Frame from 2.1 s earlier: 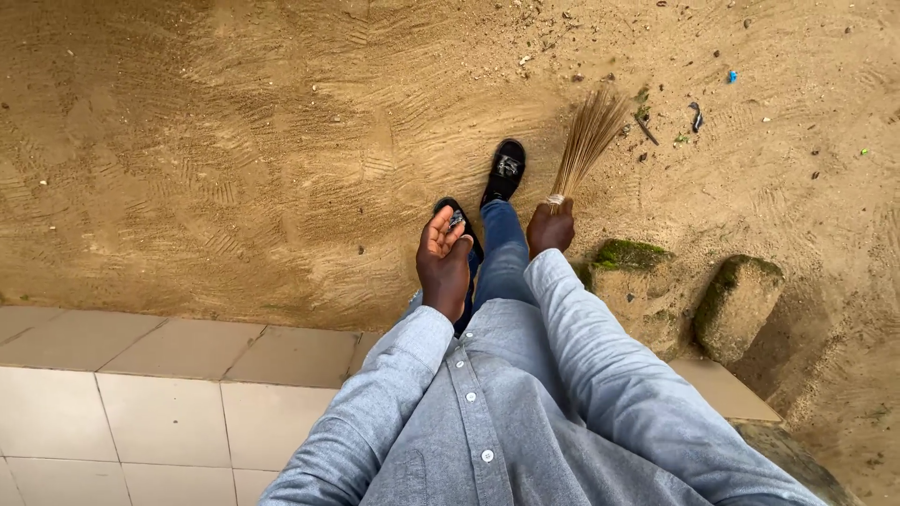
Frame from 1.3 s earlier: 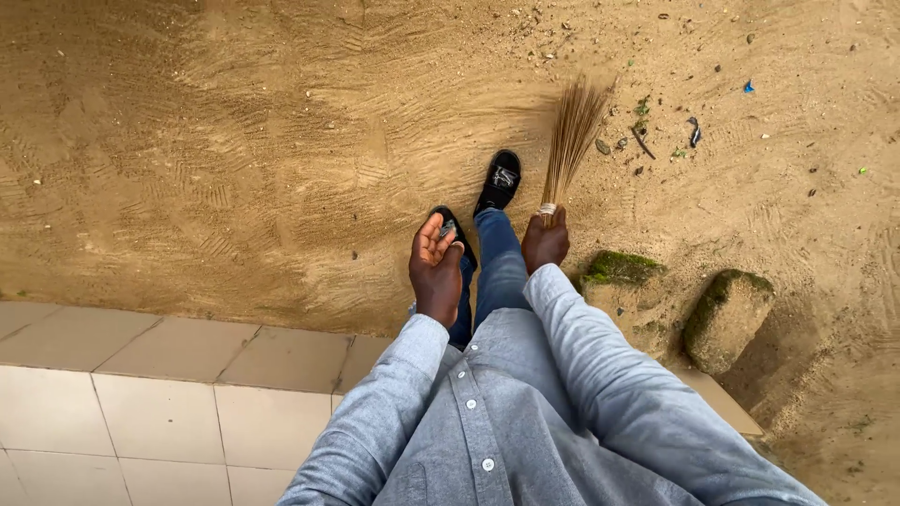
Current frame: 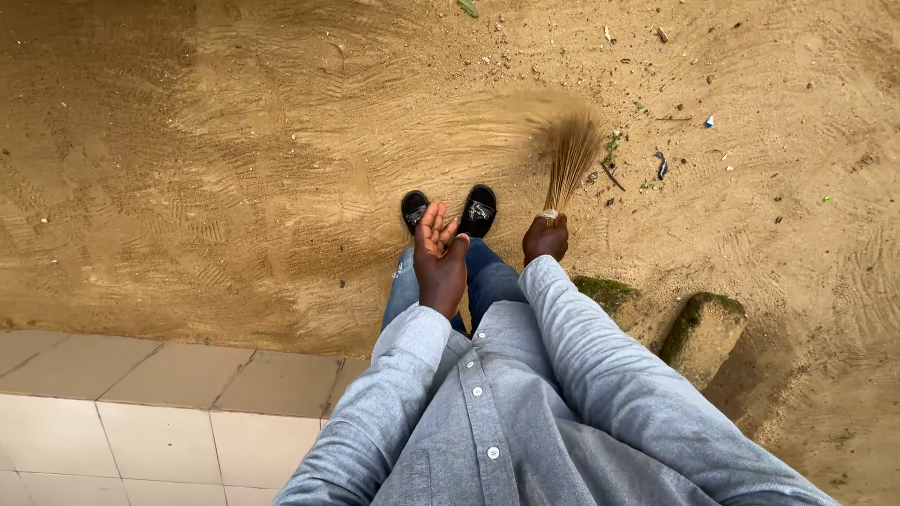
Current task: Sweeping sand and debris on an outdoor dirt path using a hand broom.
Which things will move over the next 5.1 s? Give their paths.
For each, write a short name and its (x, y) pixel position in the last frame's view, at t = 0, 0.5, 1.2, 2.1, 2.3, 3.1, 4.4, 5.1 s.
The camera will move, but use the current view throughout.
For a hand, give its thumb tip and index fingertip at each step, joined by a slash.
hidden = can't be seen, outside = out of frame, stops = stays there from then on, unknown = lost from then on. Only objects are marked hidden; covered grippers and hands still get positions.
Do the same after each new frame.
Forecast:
straw hand broom: (565, 171) (425, 137) (424, 80) outside outside outside outside outside
left hand: (463, 237)/(434, 205) (477, 201)/(450, 165) (448, 128)/(424, 88) (390, 52)/(368, 8) (382, 40)/(360, 2) outside outside outside
right hand: (539, 217)/(558, 214) (468, 194)/(476, 165) (454, 147)/(473, 123) (449, 66)/(462, 45) (522, 56)/(544, 51) (539, 5)/(559, 6) outside outside

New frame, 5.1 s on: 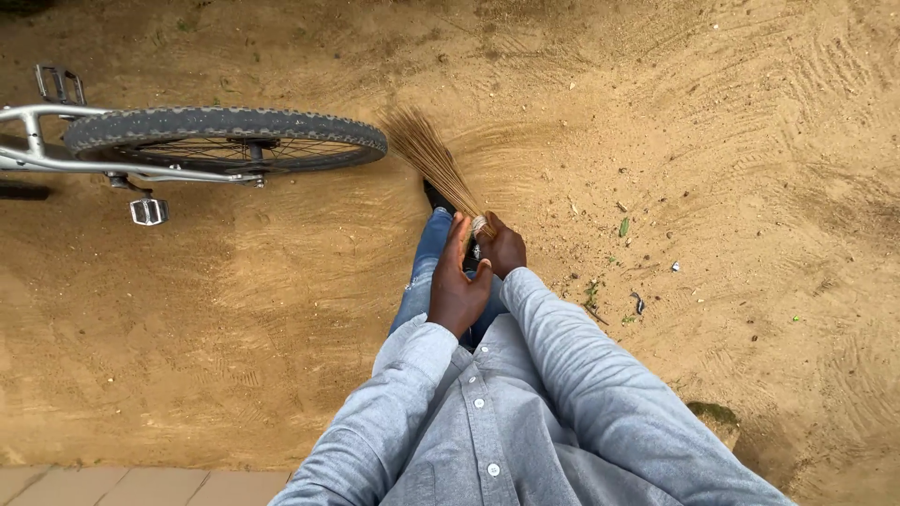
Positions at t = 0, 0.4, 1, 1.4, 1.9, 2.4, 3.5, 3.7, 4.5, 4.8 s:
straw hand broom: (443, 176) (599, 158) (521, 111) (434, 88) (536, 79) (470, 28) outside outside outside outside
left hand: (485, 263)/(466, 216) (451, 221)/(433, 179) (429, 169)/(411, 121) (443, 137)/(426, 87) (430, 109)/(414, 61) (449, 75)/(438, 19) (516, 3)/outside outside (614, 34)/outside (644, 23)/outside
right hand: (479, 232)/(491, 212) (545, 200)/(572, 201) (506, 154)/(526, 156) (456, 158)/(474, 145) (517, 133)/(541, 135) (497, 77)/(509, 66) outside/(536, 1) outside outside outside

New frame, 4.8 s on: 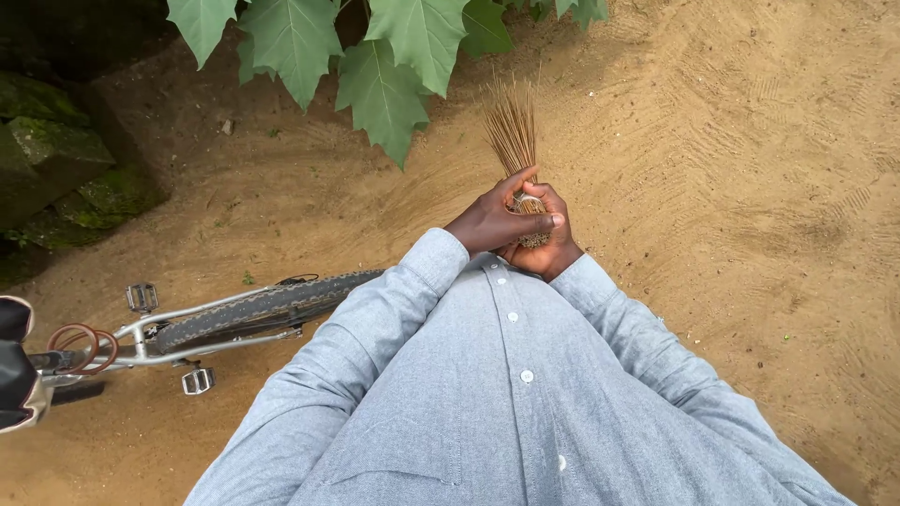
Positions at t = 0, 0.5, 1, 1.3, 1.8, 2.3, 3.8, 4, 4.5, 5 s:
straw hand broom: (519, 159) (520, 156) (523, 162) (520, 162) (527, 169) (528, 172) (538, 188) (539, 188) (539, 195) (528, 198)
left hand: (555, 224)/(532, 168) (557, 228)/(536, 185) (549, 226)/(543, 189) (543, 229)/(532, 188) (534, 228)/(538, 193) (544, 235)/(538, 196) (550, 262)/(548, 212) (550, 267)/(550, 212) (548, 274)/(548, 224) (539, 265)/(532, 214)
right hand: (531, 183)/(499, 200) (530, 179)/(515, 196) (531, 186)/(517, 200) (526, 189)/(511, 203) (531, 196)/(515, 211) (533, 199)/(523, 212) (542, 212)/(534, 226) (542, 213)/(532, 227) (544, 221)/(534, 235) (543, 225)/(525, 236)

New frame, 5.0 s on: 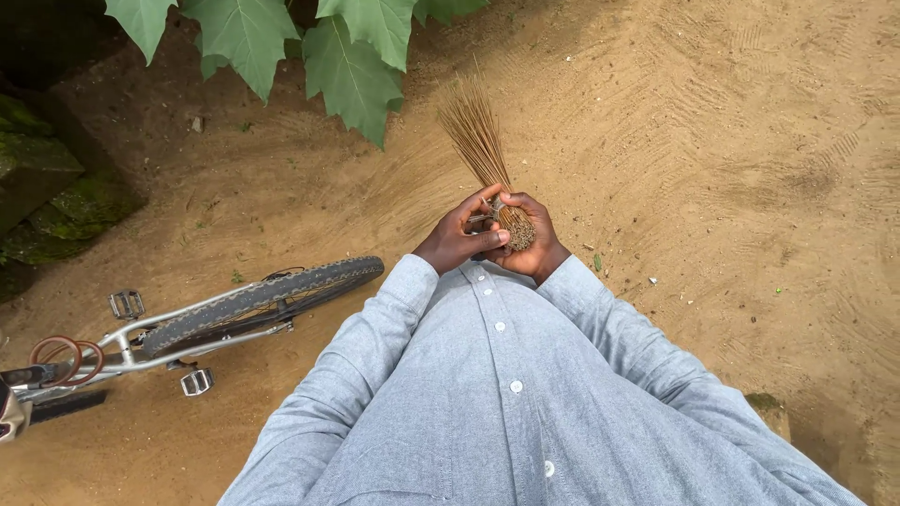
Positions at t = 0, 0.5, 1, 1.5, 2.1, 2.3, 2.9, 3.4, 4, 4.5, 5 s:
straw hand broom: (489, 169) (520, 190) (502, 204) (470, 208) (448, 200) (539, 181) (495, 155) (485, 123) (493, 97) (514, 73) (449, 61)
left hand: (505, 237)/(497, 185) (453, 197)/(456, 184) (435, 207)/(436, 222) (434, 225)/(436, 220) (472, 199)/(469, 194) (480, 186)/(478, 181) (504, 157)/(500, 151) (499, 140)/(494, 136) (464, 92)/(461, 87) (448, 65)/(448, 60) (488, 45)/(486, 37)
right hand: (507, 195)/(489, 209) (505, 214)/(502, 215) (510, 229)/(504, 230) (480, 249)/(481, 239) (487, 242)/(481, 226) (541, 219)/(546, 214) (518, 191)/(516, 180) (506, 162)/(515, 147) (487, 132)/(499, 132) (517, 101)/(524, 107) (478, 101)/(482, 86)

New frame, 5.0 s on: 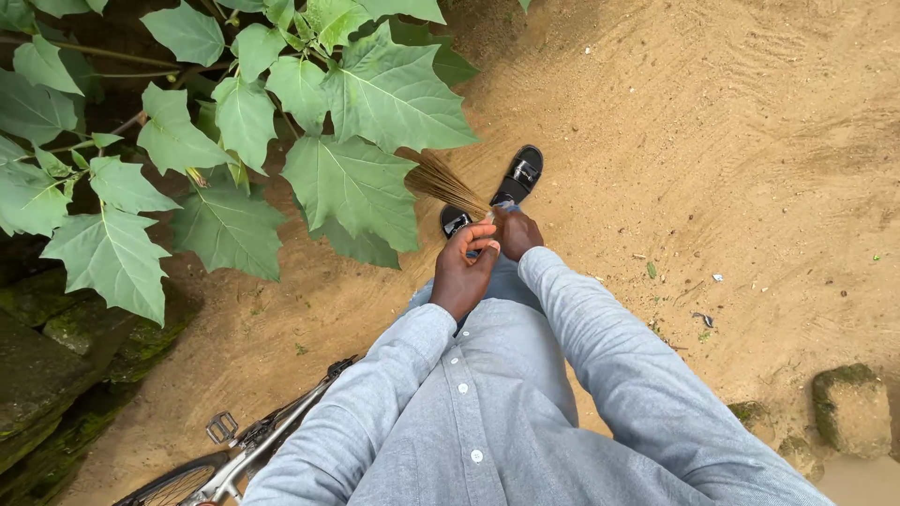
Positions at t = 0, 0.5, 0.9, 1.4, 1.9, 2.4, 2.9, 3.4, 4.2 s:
straw hand broom: (453, 191) (551, 138) (507, 117) (532, 113) (641, 99) (640, 88) (552, 145) (670, 157) (577, 190)
left hand: (497, 248)/(492, 228) (515, 216)/(511, 202) (522, 174)/(517, 158) (545, 150)/(524, 118) (559, 157)/(550, 131) (561, 162)/(555, 138) (568, 181)/(565, 156) (525, 217)/(523, 191) (501, 261)/(500, 234)
right hand: (495, 233)/(495, 208) (543, 195)/(562, 179) (534, 156)/(536, 147) (567, 166)/(576, 148) (616, 156)/(634, 150) (628, 134)/(644, 125) (582, 195)/(589, 182) (670, 198)/(657, 198) (581, 242)/(576, 238)

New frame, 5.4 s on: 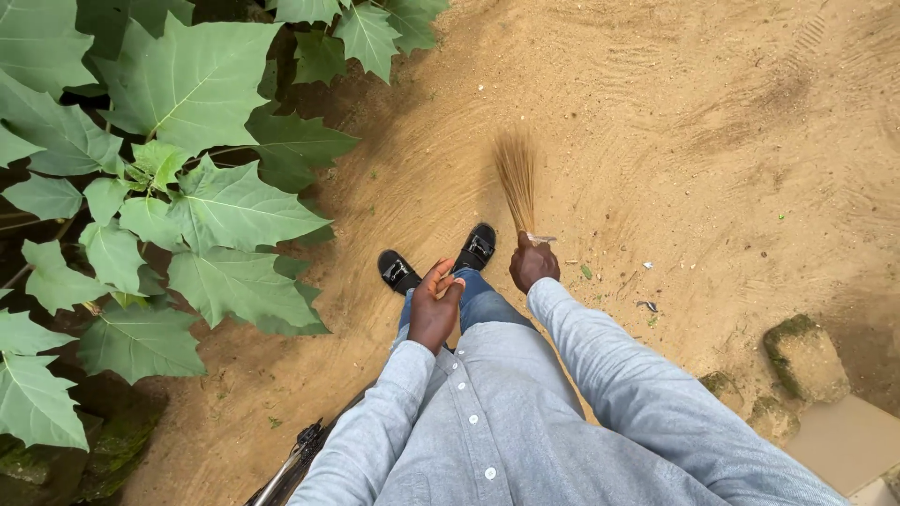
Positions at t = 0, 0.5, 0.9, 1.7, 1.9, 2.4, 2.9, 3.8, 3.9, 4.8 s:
straw hand broom: (520, 200) (534, 224) (586, 213) (557, 199) (559, 189) (534, 196) (537, 263) (527, 388) (526, 397) (556, 372)
left hand: (462, 282)/(454, 262) (470, 281)/(461, 258) (490, 274)/(482, 249) (554, 231)/(554, 206) (555, 217)/(555, 199) (514, 258)/(527, 229) (518, 326)/(519, 300) (508, 437)/(503, 414) (504, 447)/(500, 423) (521, 397)/(518, 383)
right hand: (517, 253)/(522, 234) (550, 249)/(556, 259) (596, 236)/(581, 234) (560, 218)/(532, 219) (555, 203)/(528, 204) (519, 240)/(506, 226) (526, 295)/(516, 291) (510, 409)/(499, 396) (505, 416)/(496, 400) (528, 381)/(525, 374)

